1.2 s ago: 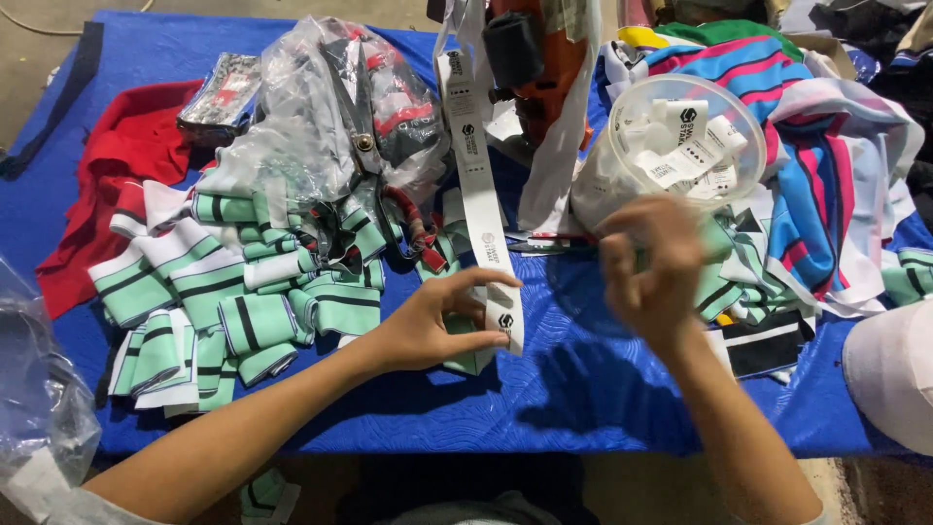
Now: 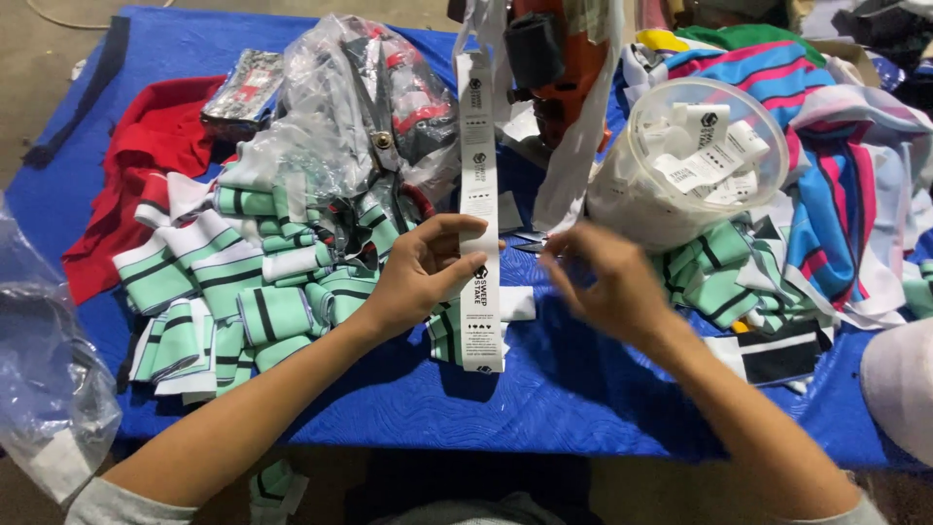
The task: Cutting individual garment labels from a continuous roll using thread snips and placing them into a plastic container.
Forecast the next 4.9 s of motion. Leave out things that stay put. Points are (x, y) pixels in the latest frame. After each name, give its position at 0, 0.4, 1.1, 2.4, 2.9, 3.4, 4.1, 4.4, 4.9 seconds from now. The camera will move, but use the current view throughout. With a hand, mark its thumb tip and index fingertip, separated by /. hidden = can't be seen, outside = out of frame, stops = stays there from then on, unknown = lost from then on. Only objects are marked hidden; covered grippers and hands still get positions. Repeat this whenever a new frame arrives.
white printed label strip: (478, 226) (440, 206) (503, 220) (466, 246) (449, 267) (471, 258) (500, 271) (498, 271) (488, 261)
small dark thread snips: (534, 244) (540, 239) (569, 247) (545, 290) (570, 254) (576, 248) (554, 265) (549, 270) (543, 258)
left hand: (484, 259)/(487, 223) (442, 216)/(437, 176) (509, 319)/(504, 226) (475, 258)/(478, 223) (454, 260)/(460, 252) (479, 254)/(456, 212) (499, 287)/(504, 231) (496, 278)/(503, 253) (489, 272)/(498, 244)
right hand: (542, 263)/(545, 254) (571, 247)/(571, 246) (525, 276)/(526, 280) (523, 306)/(506, 332) (537, 245)/(519, 273) (545, 256)/(524, 283) (510, 285)/(507, 279) (511, 281)/(508, 280) (553, 251)/(551, 296)

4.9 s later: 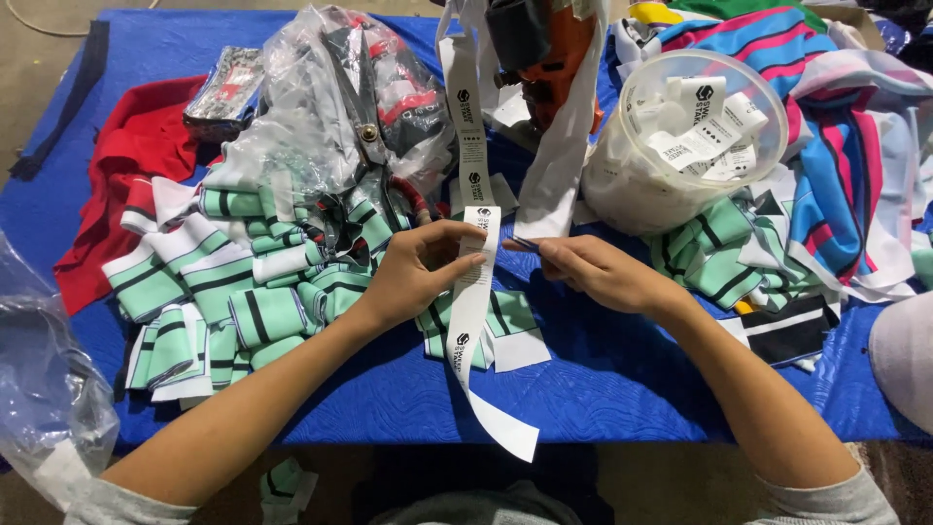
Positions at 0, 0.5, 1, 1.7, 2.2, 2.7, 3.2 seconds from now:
white printed label strip: (478, 251) (486, 259) stops
small dark thread snips: (531, 245) (512, 267) stops
left hand: (479, 262)/(487, 233) (486, 281)/(498, 243) (488, 287)/(502, 247) (489, 287)/(503, 246) (489, 288)/(503, 246) (488, 289)/(502, 245) (491, 282)/(495, 251)
right hand: (544, 237)/(545, 284) (524, 271)/(500, 279) (514, 270)/(542, 304) (514, 269)/(535, 307) (514, 269)/(539, 306) (513, 270)/(525, 306) (521, 269)/(543, 302)

